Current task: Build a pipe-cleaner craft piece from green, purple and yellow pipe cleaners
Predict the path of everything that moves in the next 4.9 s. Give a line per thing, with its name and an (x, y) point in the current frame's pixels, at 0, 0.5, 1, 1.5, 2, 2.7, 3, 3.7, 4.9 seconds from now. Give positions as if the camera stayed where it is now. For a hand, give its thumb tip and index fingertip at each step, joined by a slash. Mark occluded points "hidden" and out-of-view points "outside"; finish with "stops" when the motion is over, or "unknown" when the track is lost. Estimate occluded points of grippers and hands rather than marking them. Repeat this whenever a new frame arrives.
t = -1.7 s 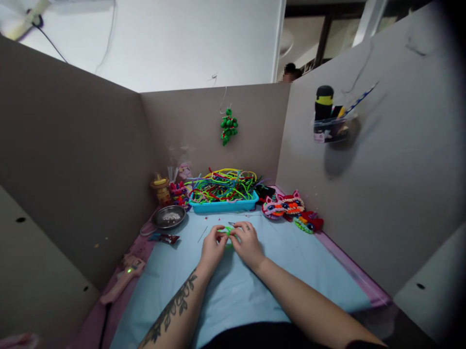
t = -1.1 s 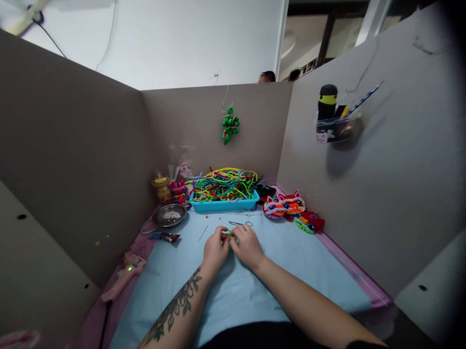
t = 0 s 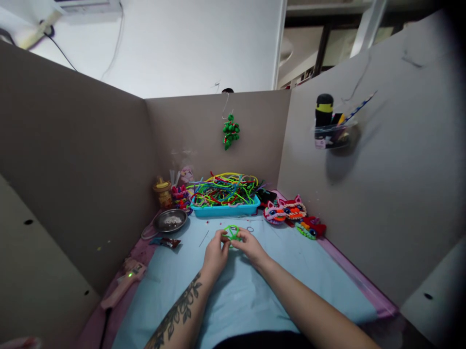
left hand: (228, 243)/(228, 234) (229, 243)/(232, 236) (227, 242)/(227, 232) (228, 242)/(228, 230) (230, 238)/(223, 229) (224, 231)/(217, 228) (223, 232)/(220, 229) (237, 245)/(226, 224) (238, 245)/(228, 223)
right hand: (231, 241)/(232, 240) (230, 240)/(228, 238) (233, 237)/(231, 239) (234, 236)/(239, 243) (233, 237)/(233, 240) (234, 237)/(235, 239) (235, 235)/(238, 238) (240, 229)/(237, 229) (240, 228)/(236, 232)

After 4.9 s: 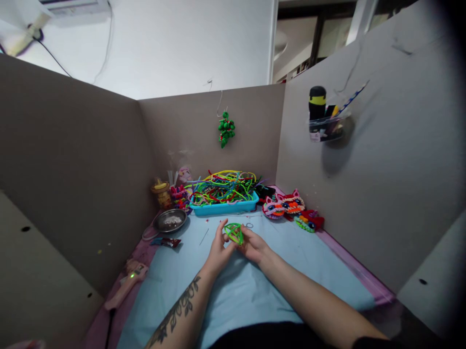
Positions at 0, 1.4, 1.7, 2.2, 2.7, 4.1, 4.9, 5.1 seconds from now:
left hand: (237, 242)/(226, 221) (235, 240)/(222, 220) (226, 232)/(215, 219) (229, 234)/(220, 224) (226, 233)/(217, 226) (225, 232)/(215, 223) (229, 235)/(224, 223) (224, 233)/(222, 225)
right hand: (239, 225)/(235, 229) (241, 223)/(236, 224) (237, 229)/(238, 234) (232, 236)/(233, 239) (235, 235)/(238, 232) (234, 238)/(233, 232) (235, 236)/(233, 236) (236, 232)/(235, 228)

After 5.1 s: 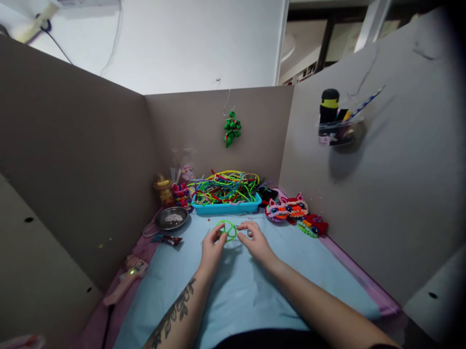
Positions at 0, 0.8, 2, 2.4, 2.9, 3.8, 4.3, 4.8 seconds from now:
green pipe-cleaner wheel frame: (229, 231) (214, 229) (216, 234) (211, 229) (209, 225) (217, 225) (221, 230) (221, 229)
purple pipe cleaner: hidden hidden (196, 184) (194, 180) (210, 173) (241, 226) (263, 237) (264, 239)
left hand: (227, 233)/(225, 224) (212, 229)/(205, 223) (215, 231)/(211, 229) (208, 230)/(204, 226) (202, 227)/(202, 221) (226, 234)/(227, 237) (227, 235)/(229, 245) (226, 235)/(227, 240)
right hand: (239, 233)/(238, 229) (228, 191)/(226, 191) (208, 183)/(207, 181) (199, 168)/(200, 171) (219, 171)/(213, 164) (240, 228)/(237, 230) (233, 241)/(224, 234) (234, 241)/(229, 240)

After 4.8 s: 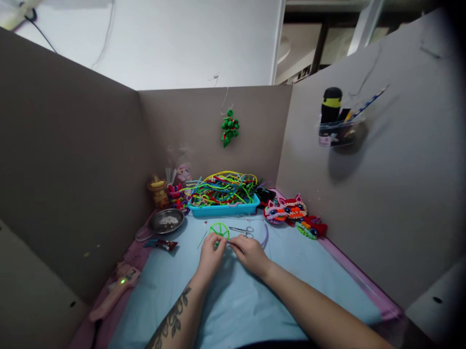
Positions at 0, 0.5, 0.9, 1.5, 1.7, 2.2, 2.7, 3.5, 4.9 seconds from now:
green pipe-cleaner wheel frame: (219, 233) (220, 233) (226, 239) (231, 244) stops
left hand: (225, 239)/(225, 245) (224, 237)/(224, 241) (223, 239)/(218, 230) (229, 242)/(229, 234) (230, 246)/(230, 234) (228, 248)/(232, 235) (229, 248)/(233, 236) (230, 248)/(233, 238) (230, 248)/(227, 234)

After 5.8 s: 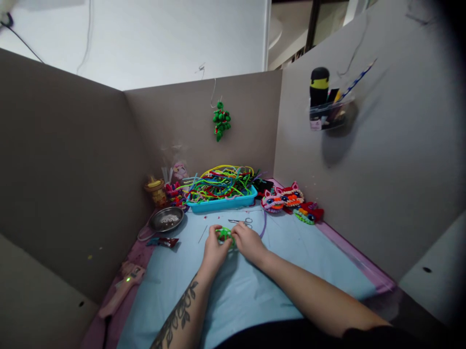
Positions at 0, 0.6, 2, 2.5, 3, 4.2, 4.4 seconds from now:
left hand: (229, 240)/(223, 229) (231, 240)/(225, 225) (225, 232)/(224, 227) (226, 235)/(229, 231) (227, 237)/(232, 234) (228, 237)/(227, 232) (227, 235)/(225, 231)

